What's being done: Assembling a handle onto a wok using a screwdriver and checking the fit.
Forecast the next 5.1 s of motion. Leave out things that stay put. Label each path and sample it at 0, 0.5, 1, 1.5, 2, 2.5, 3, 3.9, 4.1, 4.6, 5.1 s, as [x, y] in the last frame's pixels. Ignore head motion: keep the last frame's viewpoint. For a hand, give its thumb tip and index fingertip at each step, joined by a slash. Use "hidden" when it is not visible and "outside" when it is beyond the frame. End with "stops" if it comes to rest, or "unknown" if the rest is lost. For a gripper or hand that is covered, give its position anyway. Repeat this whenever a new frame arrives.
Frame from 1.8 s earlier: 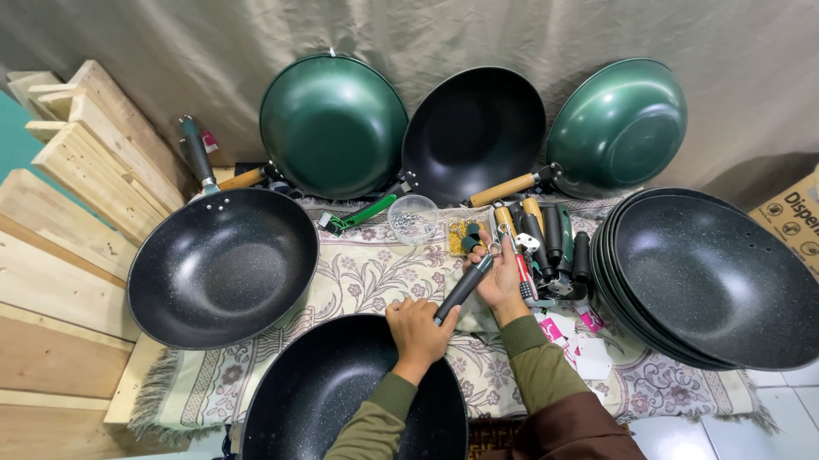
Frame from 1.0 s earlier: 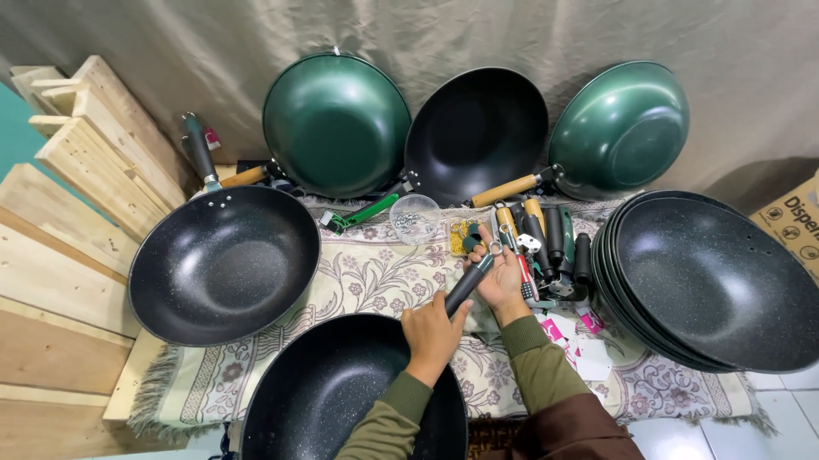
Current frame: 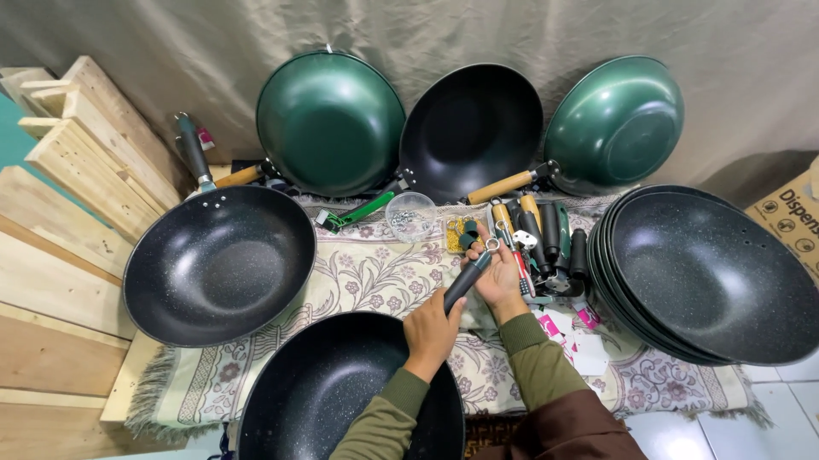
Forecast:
right hand: [502, 237]/[480, 226] [501, 235]/[486, 236] [483, 238]/[474, 228] [502, 235]/[479, 223] [493, 237]/[477, 232] stops

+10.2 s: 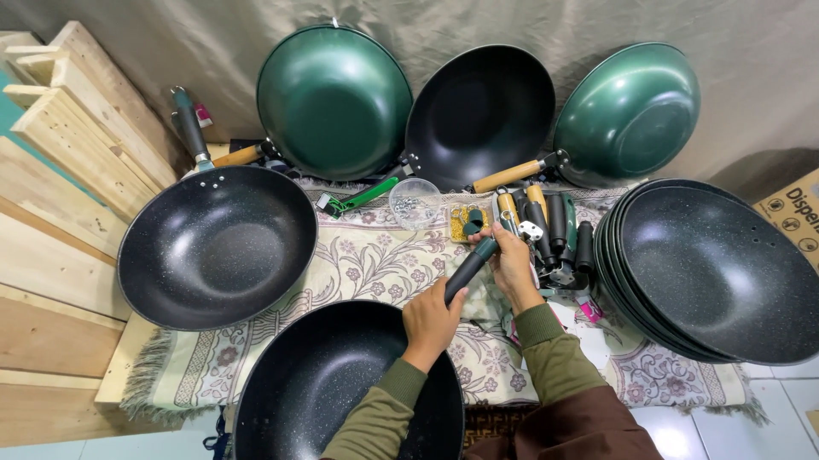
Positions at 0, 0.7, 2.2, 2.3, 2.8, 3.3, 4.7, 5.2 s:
right hand: [499, 220]/[484, 230] [513, 225]/[489, 217] [509, 227]/[482, 212] [509, 226]/[482, 212] [509, 230]/[481, 216] [493, 229]/[485, 214] [511, 231]/[491, 226] [491, 232]/[487, 225]

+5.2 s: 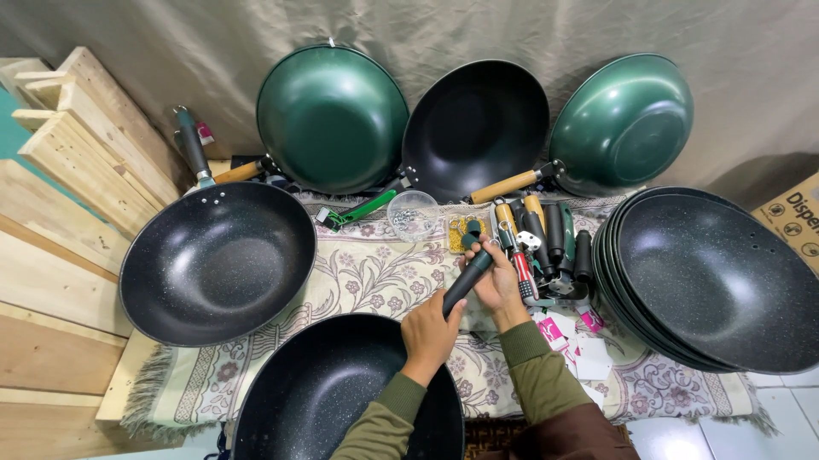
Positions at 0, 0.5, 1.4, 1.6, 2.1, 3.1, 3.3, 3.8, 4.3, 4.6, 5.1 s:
right hand: [488, 242]/[484, 235] [505, 240]/[478, 225] [505, 238]/[479, 223] [510, 239]/[482, 225] [508, 240]/[490, 241] [508, 241]/[487, 236] [509, 240]/[488, 238] [485, 241]/[478, 230] [503, 238]/[479, 223] stops

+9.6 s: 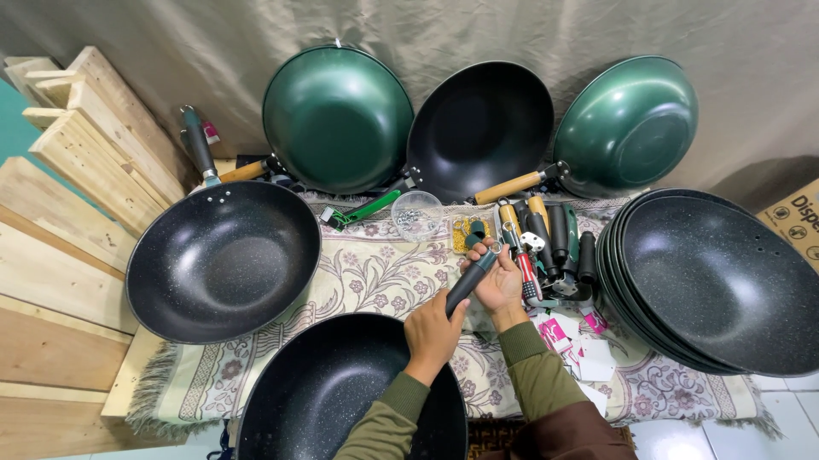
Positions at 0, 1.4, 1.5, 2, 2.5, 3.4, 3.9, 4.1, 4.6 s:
right hand: [509, 242]/[493, 238] [490, 239]/[487, 230] [491, 239]/[487, 230] [489, 237]/[478, 226] [512, 238]/[481, 224] [511, 238]/[497, 243] [503, 236]/[494, 248] [496, 233]/[492, 246] [492, 232]/[487, 245]

